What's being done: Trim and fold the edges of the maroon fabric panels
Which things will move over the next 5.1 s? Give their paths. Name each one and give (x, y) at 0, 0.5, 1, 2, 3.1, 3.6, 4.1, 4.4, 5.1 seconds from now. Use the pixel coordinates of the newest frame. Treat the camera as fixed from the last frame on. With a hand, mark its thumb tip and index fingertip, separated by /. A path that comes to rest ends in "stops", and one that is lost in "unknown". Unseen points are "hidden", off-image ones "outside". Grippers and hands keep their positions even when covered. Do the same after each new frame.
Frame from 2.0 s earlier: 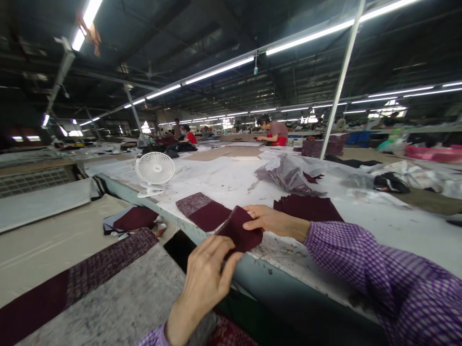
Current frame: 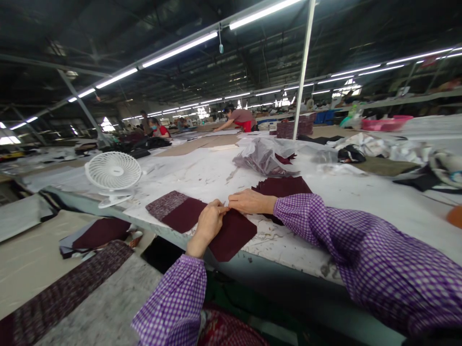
maroon fabric panel: (231, 235) (230, 235) (223, 236) (213, 243) (217, 239) (280, 198) (276, 191) stops
maroon fabric panel: (177, 210) (177, 210) (177, 210) (177, 210) (177, 210) (177, 210) (180, 209) (174, 210) (150, 224)
left hand: (224, 211)/(233, 210) (223, 212)/(231, 212) (208, 219)/(214, 222) (199, 224)/(203, 227) (196, 221)/(198, 215) (197, 221)/(200, 224) (182, 215)/(184, 215) (178, 216)/(176, 215) (158, 225)/(157, 225)
right hand: (234, 207)/(233, 208) (231, 207)/(226, 207) (235, 210)/(229, 216) (230, 213)/(215, 219) (222, 223)/(211, 214) (281, 182)/(279, 178) (214, 193)/(210, 197) (189, 212)/(192, 210) (187, 204)/(188, 207)

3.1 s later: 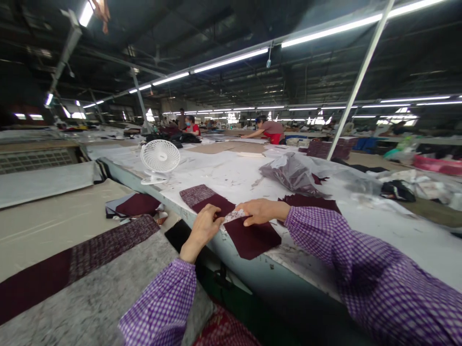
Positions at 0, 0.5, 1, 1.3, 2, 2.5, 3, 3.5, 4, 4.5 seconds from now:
maroon fabric panel: (251, 236) (310, 216) (318, 207) stops
maroon fabric panel: (206, 199) (206, 199) (210, 202) (206, 201) (189, 208) (251, 220) (252, 246) (251, 240) stops
left hand: (221, 217)/(222, 212) (221, 216)/(224, 220) (210, 208)/(211, 209) (206, 208)/(205, 207) (193, 210)/(191, 211) (247, 232)/(248, 241) (245, 217)/(246, 213) (242, 216)/(249, 214) (245, 217)/(251, 221) (245, 217)/(251, 220)
right hand: (245, 225)/(235, 213) (311, 200)/(308, 197) (244, 195)/(238, 198) (215, 207)/(217, 206) (218, 199)/(215, 202) (252, 225)/(241, 200) (250, 228)/(237, 205) (257, 216)/(254, 218) (259, 216)/(255, 217) (258, 213)/(252, 214)

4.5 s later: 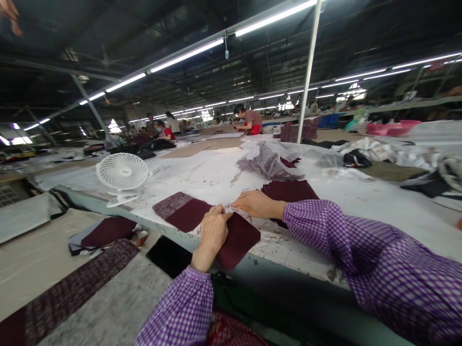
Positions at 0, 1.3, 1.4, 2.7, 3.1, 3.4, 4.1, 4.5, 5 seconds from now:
maroon fabric panel: (235, 239) (224, 244) (223, 244) (227, 241) (234, 234) (285, 201) (289, 194) stops
maroon fabric panel: (182, 210) (182, 210) (182, 210) (182, 210) (182, 210) (182, 210) (180, 209) (177, 210) (132, 226)
left hand: (226, 216)/(234, 217) (206, 226)/(211, 228) (203, 228)/(207, 231) (205, 235)/(210, 229) (199, 219)/(197, 215) (198, 216)/(201, 220) (185, 214)/(187, 216) (169, 214)/(170, 215) (134, 227)/(132, 228)
right hand: (239, 209)/(233, 211) (231, 216)/(214, 223) (231, 217)/(211, 225) (236, 211)/(234, 208) (237, 210)/(235, 211) (275, 180)/(271, 183) (199, 208)/(199, 209) (194, 212)/(198, 209) (193, 209)/(194, 208)

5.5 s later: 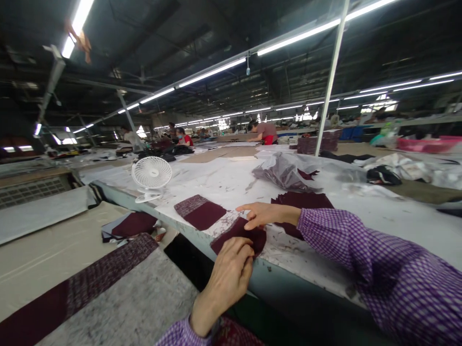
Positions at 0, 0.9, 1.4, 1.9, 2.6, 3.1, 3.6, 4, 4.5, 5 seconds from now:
maroon fabric panel: (240, 236) (252, 247) (252, 247) (250, 247) (247, 249) (246, 248) (245, 249) (246, 250) (253, 240) (305, 214)
left hand: (249, 255)/(255, 258) (241, 222)/(249, 221) (244, 224)/(250, 226) (238, 224)/(246, 227) (225, 229)/(229, 230) (218, 232)/(222, 232) (215, 233)/(219, 236) (211, 227)/(215, 218) (215, 219)/(215, 219) (202, 214)/(205, 215)

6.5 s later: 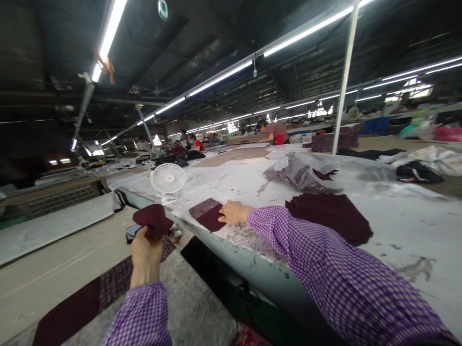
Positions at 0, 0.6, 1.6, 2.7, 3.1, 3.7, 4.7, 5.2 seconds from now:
maroon fabric panel: hidden (241, 232) (267, 250) (261, 250) (258, 251) (254, 253) (253, 252) (259, 251)
right hand: (219, 220)/(220, 215) (250, 221)/(246, 208) (273, 228)/(267, 228) (272, 227)/(260, 230) (265, 230)/(247, 233) (259, 229)/(242, 234) (271, 225)/(252, 229) (260, 226)/(255, 220)

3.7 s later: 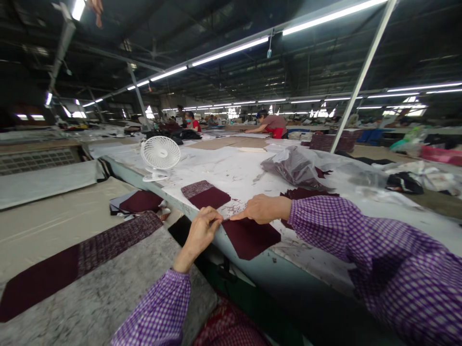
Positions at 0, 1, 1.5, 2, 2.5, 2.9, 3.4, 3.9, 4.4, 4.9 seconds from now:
maroon fabric panel: (250, 236) (251, 235) (258, 235) (308, 212) (342, 208) stops
maroon fabric panel: (205, 195) (205, 195) (205, 195) (205, 195) (206, 192) (204, 193) (111, 194) (195, 190) (248, 218) (252, 231)
left hand: (221, 219)/(224, 222) (226, 228)/(230, 219) (226, 226)/(230, 219) (217, 206)/(216, 202) (204, 199)/(206, 201) (204, 198)/(205, 201) (136, 197)/(135, 198) (182, 191)/(184, 194) (247, 242)/(249, 244) (245, 204)/(246, 203)
right hand: (253, 215)/(234, 219) (264, 213)/(244, 214) (254, 212)/(248, 206) (297, 192)/(289, 191) (279, 184)/(273, 188) (212, 197)/(216, 197) (208, 203)/(209, 197) (231, 195)/(235, 236) (245, 213)/(240, 188) (263, 218)/(254, 197)

